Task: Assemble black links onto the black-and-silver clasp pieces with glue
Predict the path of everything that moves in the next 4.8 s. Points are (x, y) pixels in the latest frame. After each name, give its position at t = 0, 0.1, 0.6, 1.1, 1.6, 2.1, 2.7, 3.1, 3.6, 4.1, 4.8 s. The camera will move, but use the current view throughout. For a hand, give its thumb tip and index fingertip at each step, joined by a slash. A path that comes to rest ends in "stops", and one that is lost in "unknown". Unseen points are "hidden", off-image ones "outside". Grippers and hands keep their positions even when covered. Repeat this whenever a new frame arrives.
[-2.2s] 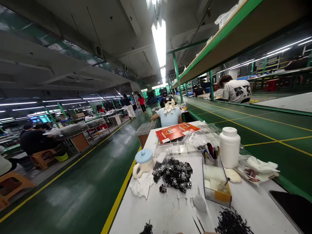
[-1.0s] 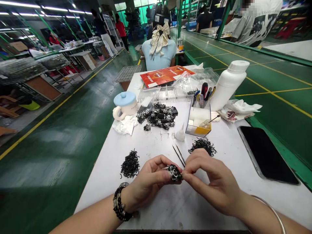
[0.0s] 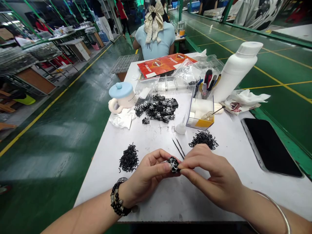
black-and-silver clasp piece: (174, 165) (173, 164) (173, 165) (173, 166) (168, 158) (174, 166) (174, 174) (173, 174) (175, 172) stops
left hand: (173, 167)/(172, 160) (173, 166)/(172, 160) (173, 166)/(173, 160) (172, 167)/(172, 161) (165, 158)/(166, 156) (170, 166)/(173, 158) (166, 176)/(178, 169) (167, 175)/(176, 169) (168, 176)/(174, 170) (167, 173)/(175, 167) (177, 177)/(174, 167)
right hand: (184, 169)/(181, 173) (185, 169)/(180, 171) (186, 168)/(179, 167) (185, 168)/(179, 169) (189, 172)/(174, 161) (181, 173)/(175, 160) (178, 176)/(174, 170) (177, 174)/(174, 172) (172, 179)/(170, 170) (175, 178)/(171, 171) (178, 167)/(183, 174)

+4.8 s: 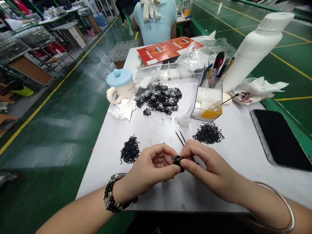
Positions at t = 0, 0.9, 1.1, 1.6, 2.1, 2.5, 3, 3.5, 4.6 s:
small translucent glue bottle: (184, 119) (184, 119) (184, 119) (184, 119) (184, 119) (211, 115) (210, 145) (211, 145) (221, 141)
left hand: (182, 170)/(178, 160) (177, 163)/(173, 156) (176, 163)/(173, 156) (178, 165)/(175, 158) (179, 171)/(177, 161) (177, 170)/(177, 162) (179, 168)/(177, 161) stops
right hand: (182, 160)/(187, 167) (177, 171)/(177, 158) (180, 169)/(178, 153) (187, 132)/(192, 120) (183, 122)/(188, 119) (210, 111)/(214, 117) (200, 144)/(212, 151) (199, 145)/(211, 152) (212, 139)/(219, 145)

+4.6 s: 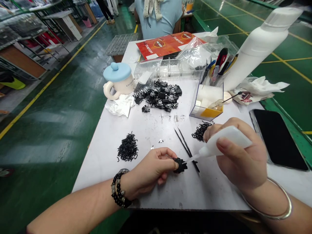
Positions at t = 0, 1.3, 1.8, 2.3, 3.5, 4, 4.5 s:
small translucent glue bottle: (225, 141) (192, 118) (186, 118) stops
thin metal pick with dark handle: (232, 98) (232, 98) (230, 98) hidden hidden (274, 87) hidden
right hand: (215, 139)/(221, 145) (192, 122)/(201, 121) (237, 99)/(242, 91) unknown

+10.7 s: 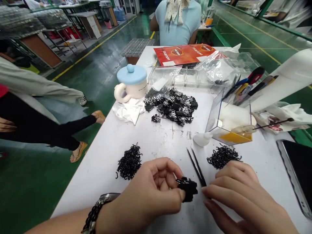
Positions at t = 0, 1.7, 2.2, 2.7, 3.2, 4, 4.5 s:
black-and-silver clasp piece: (187, 189) hidden (196, 203) (198, 201) (198, 199) (204, 209) (206, 213)

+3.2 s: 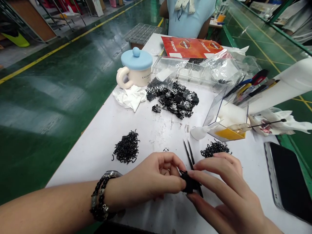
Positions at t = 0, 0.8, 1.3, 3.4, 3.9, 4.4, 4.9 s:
black-and-silver clasp piece: (190, 182) (196, 189) (197, 192) (210, 185) hidden hidden hidden
black-and-silver clasp piece: (156, 109) (156, 109) (156, 109) (156, 109) (156, 109) (158, 109) (184, 174)
left hand: (189, 187)/(185, 176) (181, 190)/(196, 186) (181, 184)/(195, 178) (180, 183)/(194, 170) (159, 132)/(160, 123) (161, 115)/(163, 107) (200, 196)/(192, 170)
right hand: (196, 185)/(191, 176) (201, 192)/(202, 183) (204, 192)/(207, 192) (217, 190)/(226, 186) unknown

